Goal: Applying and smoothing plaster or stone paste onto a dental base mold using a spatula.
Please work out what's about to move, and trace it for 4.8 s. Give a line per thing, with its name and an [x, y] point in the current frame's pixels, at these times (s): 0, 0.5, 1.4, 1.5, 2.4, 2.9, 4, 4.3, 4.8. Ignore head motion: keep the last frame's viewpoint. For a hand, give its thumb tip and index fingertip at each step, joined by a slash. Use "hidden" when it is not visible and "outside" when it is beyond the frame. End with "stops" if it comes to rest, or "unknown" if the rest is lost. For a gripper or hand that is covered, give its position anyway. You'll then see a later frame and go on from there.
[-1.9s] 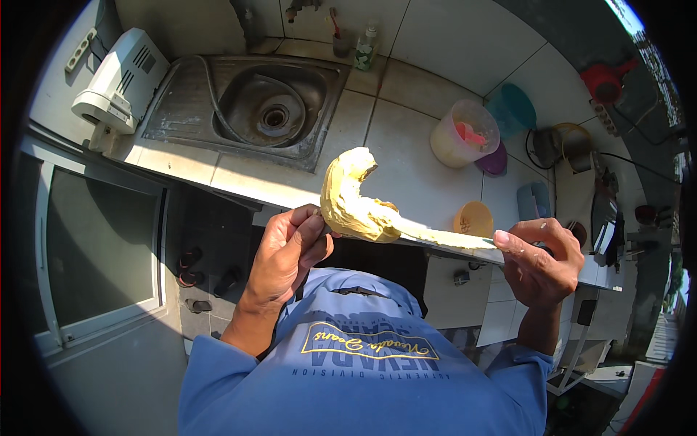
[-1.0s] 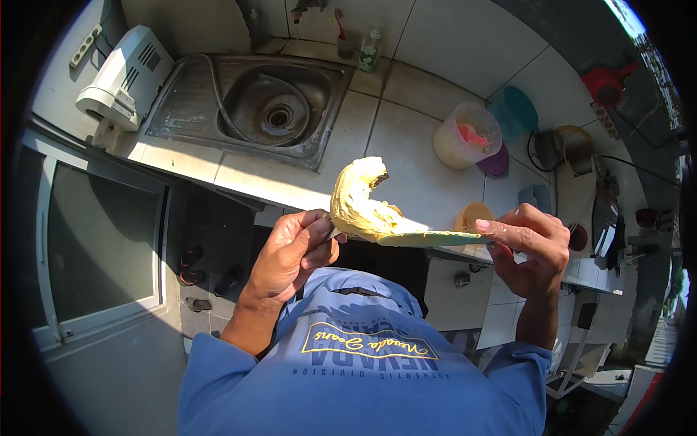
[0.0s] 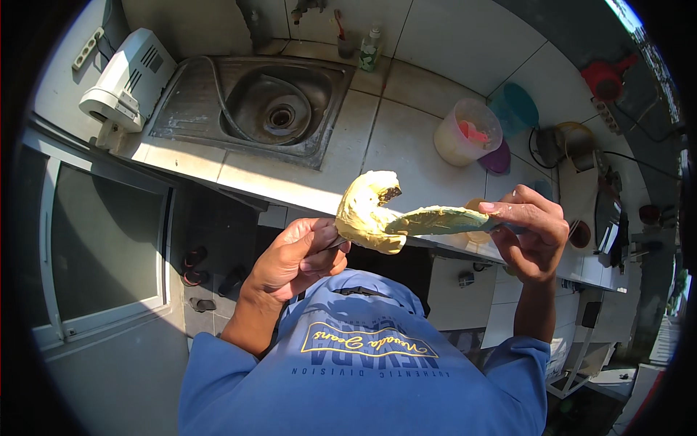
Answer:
dental mold tray with yellow plaster: [364, 216] [368, 213] [361, 204] [362, 205] [358, 201] [361, 204] [395, 214] [411, 222] [409, 221]
light blue spatula: [460, 221] [467, 227] [471, 239] [458, 245] [463, 224] [463, 217] [550, 224] [511, 253] [495, 233]
left hand: [328, 224]/[345, 247] [332, 225]/[347, 243] [326, 222]/[342, 231] [326, 222]/[343, 230] [322, 219]/[339, 234] [325, 218]/[345, 230] [373, 229]/[374, 234] [396, 239]/[396, 241] [398, 237]/[398, 240]
right hand: [496, 231]/[487, 206] [505, 238]/[494, 209] [509, 243]/[501, 221] [499, 248]/[486, 225] [504, 230]/[493, 208] [504, 226]/[492, 201] [546, 244]/[540, 238] [509, 263]/[498, 269] [478, 237]/[482, 240]

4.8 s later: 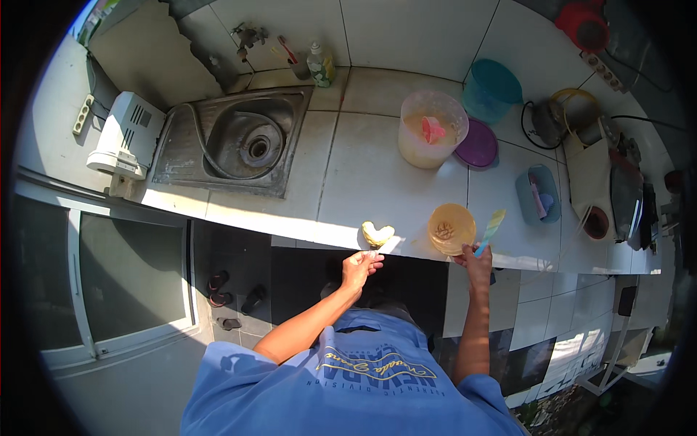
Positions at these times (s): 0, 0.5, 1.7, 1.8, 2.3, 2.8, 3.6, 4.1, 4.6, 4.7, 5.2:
light blue spatula: [489, 234] [480, 221] [259, 139] [257, 134] [258, 125] stops
orange mixing bowl: [451, 229] [433, 218] [251, 140] [251, 138] [249, 127] stops
round purple lid: [476, 144] [476, 144] [476, 144] [476, 144] [478, 149] [442, 112] [436, 129] [437, 122] stops
left hand: [374, 252]/[377, 255] [366, 260]/[369, 272] [242, 149]/[244, 146] [246, 147]/[251, 146] [232, 140]/[233, 143] [381, 115]/[390, 116] [433, 108]/[428, 82] [434, 113]/[437, 91] [318, 59]/[312, 43] [269, 34]/[262, 22] [254, 25]/[255, 25]
right hand: [465, 243]/[471, 245] [451, 238]/[461, 231] [342, 165]/[350, 160] [440, 185]/[444, 183] [498, 164]/[513, 166] [424, 135]/[428, 116] [460, 88]/[462, 94] [488, 64]/[512, 57] [443, 112]/[467, 99] [408, 131]/[425, 118] [262, 84]/[263, 86]

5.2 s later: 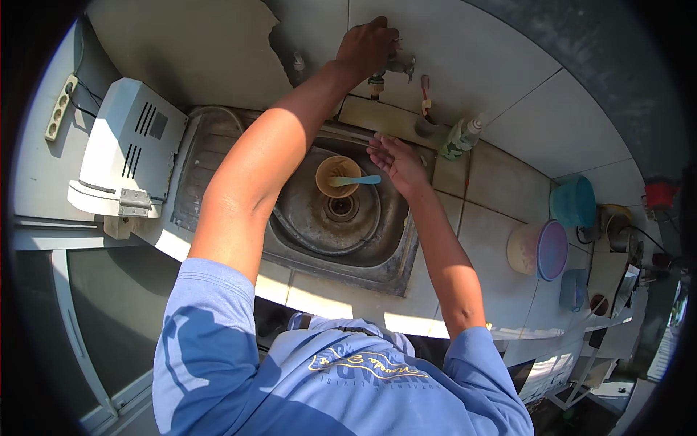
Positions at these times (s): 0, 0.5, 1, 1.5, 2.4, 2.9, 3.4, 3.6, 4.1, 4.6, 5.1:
light blue spatula: [355, 180] [355, 180] [355, 180] [376, 177] [370, 162] [368, 159] [409, 181] [443, 141] [431, 96] stops
orange mixing bowl: [338, 177] [338, 177] [338, 177] [338, 177] [338, 177] [338, 177] [338, 177] [338, 177] [339, 178] [348, 170] [353, 181]
left hand: [394, 43]/[393, 42] [390, 45]/[385, 43] [357, 190]/[360, 188] [368, 142]/[377, 144] [361, 144]/[369, 144] [362, 141]/[371, 145] [378, 166]/[371, 163] [376, 154]/[379, 166] [292, 183]/[309, 192] [333, 162]/[353, 164] [333, 159]/[354, 164]
right hand: [384, 138]/[377, 136] [367, 128]/[364, 128] [367, 182]/[371, 174] [382, 194]/[380, 204] [368, 168]/[369, 169] [374, 165]/[368, 173] [410, 178]/[407, 179] [447, 141]/[450, 138] [344, 181]/[345, 168] [346, 171]/[352, 168] [339, 203]/[333, 190]

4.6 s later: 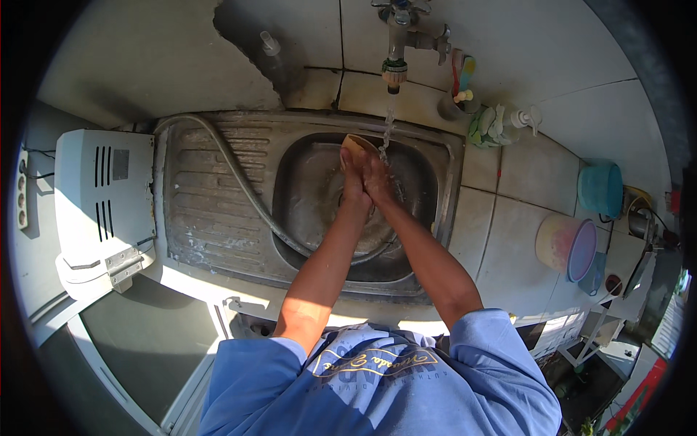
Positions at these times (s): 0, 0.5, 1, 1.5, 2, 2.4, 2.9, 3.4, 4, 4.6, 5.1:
orange mixing bowl: [358, 154] [366, 168] [362, 169] [377, 175] [366, 167] [371, 169] [362, 169] [370, 172] [378, 175] [374, 170] [367, 168]
left hand: [341, 152]/[363, 148] [339, 146]/[365, 149] [349, 149]/[369, 153] [363, 156]/[378, 159] [355, 150]/[369, 151] [357, 157]/[368, 154] [343, 164]/[361, 158] [359, 151]/[377, 150] [355, 151]/[375, 156] [359, 155]/[374, 157] [343, 164]/[365, 158]
right hand: [356, 159]/[362, 152] [353, 201]/[344, 186] [364, 187]/[360, 187] [393, 202]/[383, 188] [361, 201]/[350, 186] [368, 174]/[373, 167] [349, 195]/[347, 179] [384, 206]/[372, 185] [356, 190]/[359, 189] [369, 194]/[364, 189] [360, 184]/[355, 174]

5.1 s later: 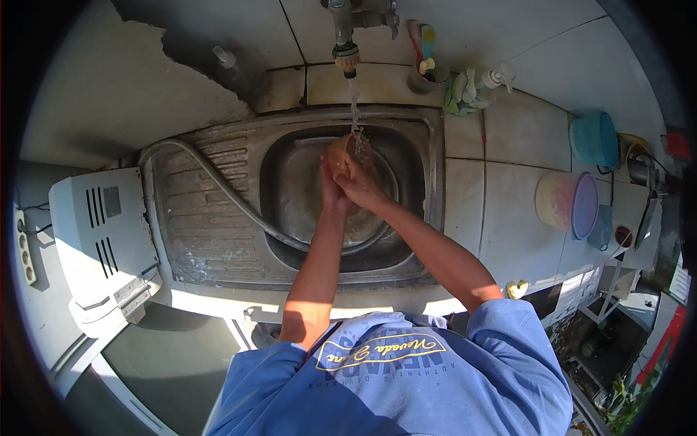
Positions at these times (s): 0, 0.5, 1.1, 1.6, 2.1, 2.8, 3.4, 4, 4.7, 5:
orange mixing bowl: [350, 157] [348, 160] [350, 160] [351, 172] [372, 159] [358, 163] [365, 165] [294, 99] stops
left hand: [325, 157]/[346, 148] [333, 147]/[350, 143] [329, 147]/[353, 144] [351, 170]/[338, 159] [357, 140]/[374, 144] [339, 149]/[358, 145] [334, 153]/[355, 152] [309, 104]/[281, 83] [333, 151]/[328, 147] [345, 153]/[343, 154]
right hand: [344, 175]/[338, 166] [352, 190]/[335, 178] [370, 178]/[358, 169] [372, 149]/[364, 151] [373, 197]/[359, 180] [362, 197]/[346, 175] [358, 201]/[344, 173] [348, 137]/[340, 136] [275, 212]/[277, 212] [347, 122]/[339, 135]

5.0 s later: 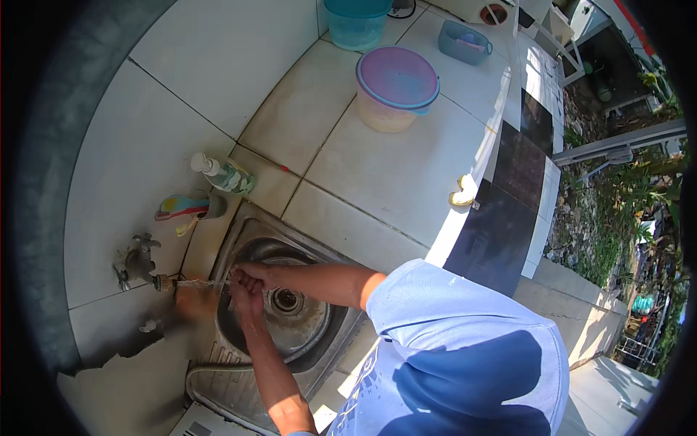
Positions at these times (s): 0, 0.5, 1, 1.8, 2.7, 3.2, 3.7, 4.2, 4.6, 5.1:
left hand: [260, 275]/[262, 274] [237, 275]/[243, 270] [242, 267]/[251, 261] [258, 386]/[259, 378] [250, 293]/[269, 261] [231, 273]/[239, 265] [123, 265]/[116, 274] [111, 267]/[105, 257] [132, 295]/[119, 287] [361, 434]/[356, 418]
right hand: [230, 268]/[236, 280] [259, 350]/[285, 364] [245, 264]/[244, 267] [235, 263]/[231, 264] [192, 259]/[195, 257] [240, 270]/[239, 267] [299, 316]/[292, 314] [490, 287]/[498, 276] [523, 216]/[517, 221] [495, 210]/[491, 208]

